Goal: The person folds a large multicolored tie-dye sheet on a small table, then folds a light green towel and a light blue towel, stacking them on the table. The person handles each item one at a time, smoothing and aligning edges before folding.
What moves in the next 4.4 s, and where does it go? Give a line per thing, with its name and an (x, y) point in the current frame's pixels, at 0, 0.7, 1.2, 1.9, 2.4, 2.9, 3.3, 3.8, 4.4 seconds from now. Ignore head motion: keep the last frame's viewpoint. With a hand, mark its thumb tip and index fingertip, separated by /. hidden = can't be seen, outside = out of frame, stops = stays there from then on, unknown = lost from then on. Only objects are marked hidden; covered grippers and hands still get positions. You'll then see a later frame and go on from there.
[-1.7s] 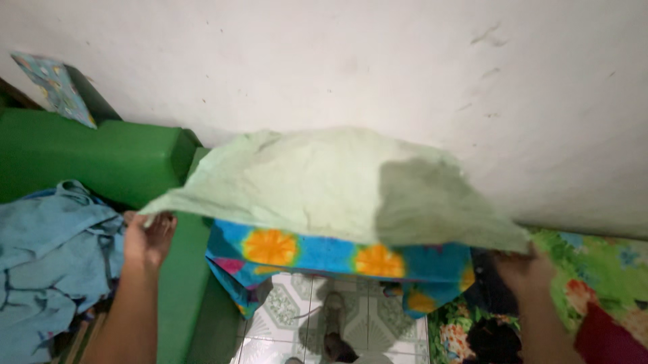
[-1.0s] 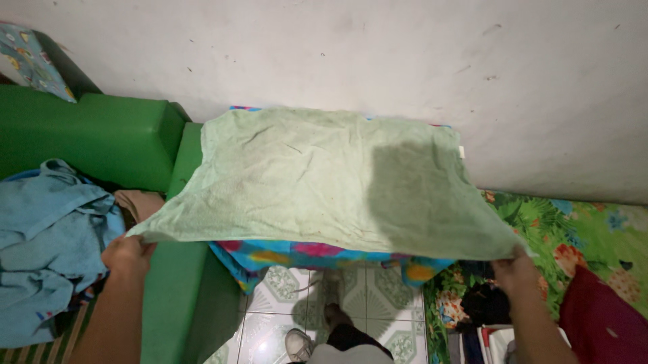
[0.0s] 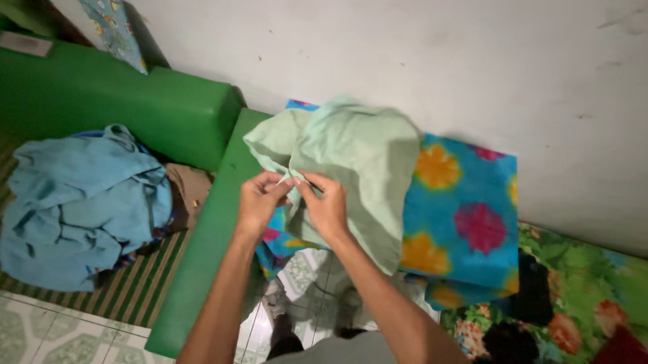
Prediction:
light green towel: (349, 167) (346, 167) (353, 159) (430, 116) (440, 175) (475, 244) (453, 302) (393, 196) (380, 192)
left hand: (289, 181)/(288, 183) (285, 169)/(287, 173) (241, 125)/(245, 128) outside (278, 57)/(281, 36) (272, 72)/(270, 81) (275, 108)/(278, 126) (322, 87)/(298, 69) (297, 237)/(283, 237)
right hand: (299, 181)/(300, 172) (306, 205)/(308, 181) (452, 220)/(454, 205) (640, 90)/(628, 78) outside outside outside (539, 130)/(565, 127) (442, 274)/(440, 273)

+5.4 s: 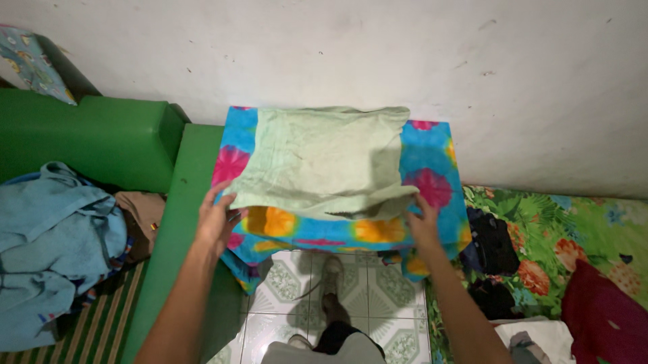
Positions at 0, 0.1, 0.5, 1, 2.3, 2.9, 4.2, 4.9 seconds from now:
light green towel: (326, 162) (327, 160) (328, 159) (332, 161) (329, 187) (330, 182) (331, 167) (336, 179)
left hand: (233, 197)/(230, 184) (237, 193)/(242, 185) (237, 196)/(240, 193) (243, 204)/(241, 202) (243, 231)/(245, 215) (233, 219)/(230, 204) (264, 124)/(235, 102) (267, 224)/(252, 221)
right hand: (406, 210)/(415, 193) (399, 204)/(414, 189) (376, 209)/(401, 193) (444, 211)/(450, 208) (395, 260)/(403, 253) (394, 248)/(393, 246) (416, 138)/(430, 126) (419, 246)/(417, 245)

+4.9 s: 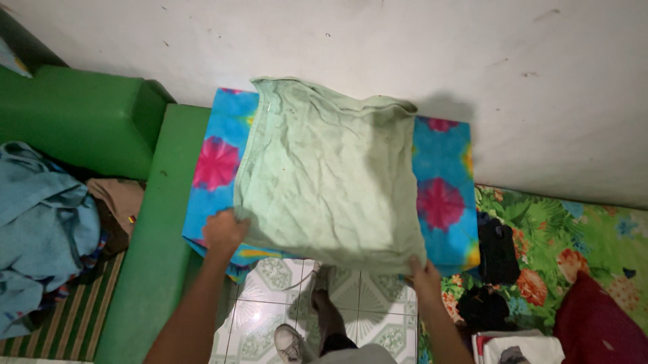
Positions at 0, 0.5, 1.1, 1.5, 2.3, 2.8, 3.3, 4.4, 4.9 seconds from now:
light green towel: (329, 177) (322, 190) (327, 159) (328, 143) (340, 152) (342, 141) (341, 145) (307, 142) (283, 141)
left hand: (250, 224)/(233, 219) (216, 241)/(223, 234) (203, 99)/(219, 115) (320, 151)/(314, 125) (313, 167)/(314, 135) (296, 123)/(291, 95) (278, 152)/(264, 125) (278, 162)/(288, 166) (254, 161)/(246, 139)
right hand: (413, 257)/(411, 254) (440, 260)/(437, 248) (464, 137)/(445, 135) (336, 149)/(345, 124) (382, 174)/(394, 144) (370, 128)/(380, 102) (398, 182)/(409, 156) (353, 145)/(356, 138) (239, 193)/(245, 160)

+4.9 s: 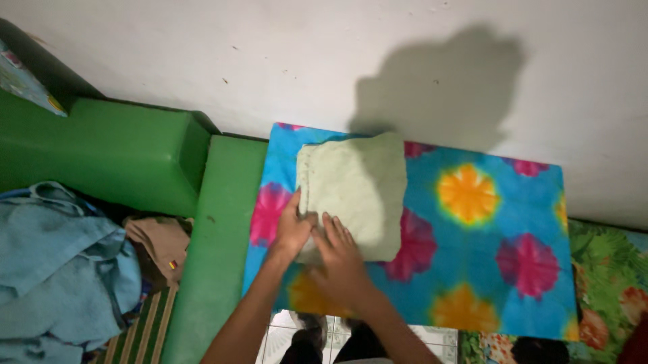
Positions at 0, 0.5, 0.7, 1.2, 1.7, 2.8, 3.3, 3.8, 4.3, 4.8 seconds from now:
light green towel: (352, 197) (355, 192) (353, 193) (357, 204) (356, 209) (347, 204) (415, 228) outside outside outside
left hand: (316, 215)/(305, 187) (326, 203)/(302, 167) (349, 190)/(336, 157) (350, 194)/(324, 159) (337, 220)/(313, 184) (324, 221)/(318, 211) (423, 274)/(415, 227) outside outside outside
right hand: (309, 266)/(314, 226) (354, 215)/(364, 184) (357, 190)/(367, 163) (357, 190)/(374, 159) (373, 238)/(394, 202) (391, 243)/(393, 215) (517, 319)/(505, 277) outside outside outside

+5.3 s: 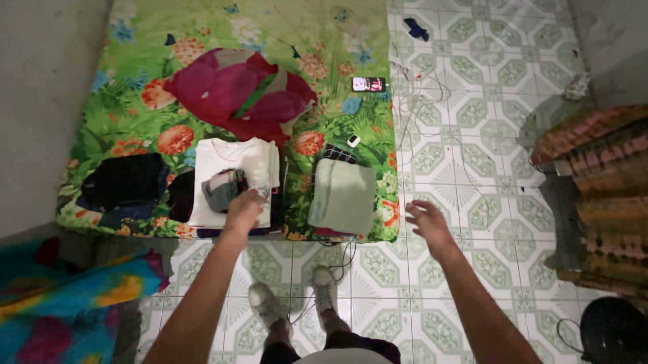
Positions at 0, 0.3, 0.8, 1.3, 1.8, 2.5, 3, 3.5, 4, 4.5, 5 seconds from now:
left hand: (261, 201)/(259, 195) (254, 175)/(256, 159) (6, 337)/(12, 301) unknown
right hand: (410, 207)/(412, 205) (393, 157)/(386, 152) (221, 183)/(205, 177) outside outside outside outside unknown

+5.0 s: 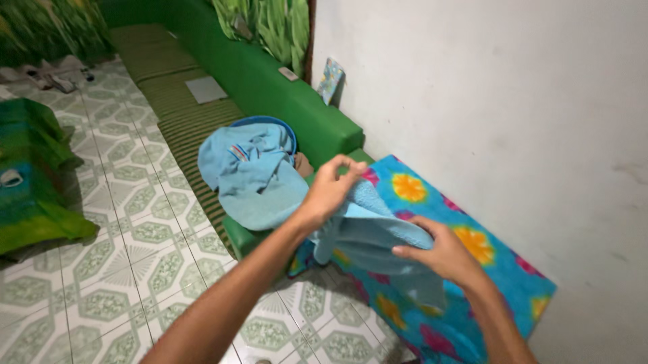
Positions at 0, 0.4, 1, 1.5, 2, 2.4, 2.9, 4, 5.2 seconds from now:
light blue towel: (339, 227) (390, 232) (403, 258) (461, 270) (408, 252) (435, 273) (471, 286) (457, 286) (454, 298)
left hand: (366, 171)/(361, 176) (348, 171)/(358, 161) (488, 236)/(494, 191) (357, 206)/(365, 192) (459, 217)/(462, 195) (435, 216)/(427, 198) (431, 189)/(420, 198) (378, 168)/(375, 167) (360, 142)/(356, 146)
right hand: (403, 250)/(404, 238) (506, 212)/(501, 205) (507, 225)/(500, 214) outside (476, 285)/(494, 250) (491, 238)/(501, 230) (522, 300)/(544, 288) outside outside

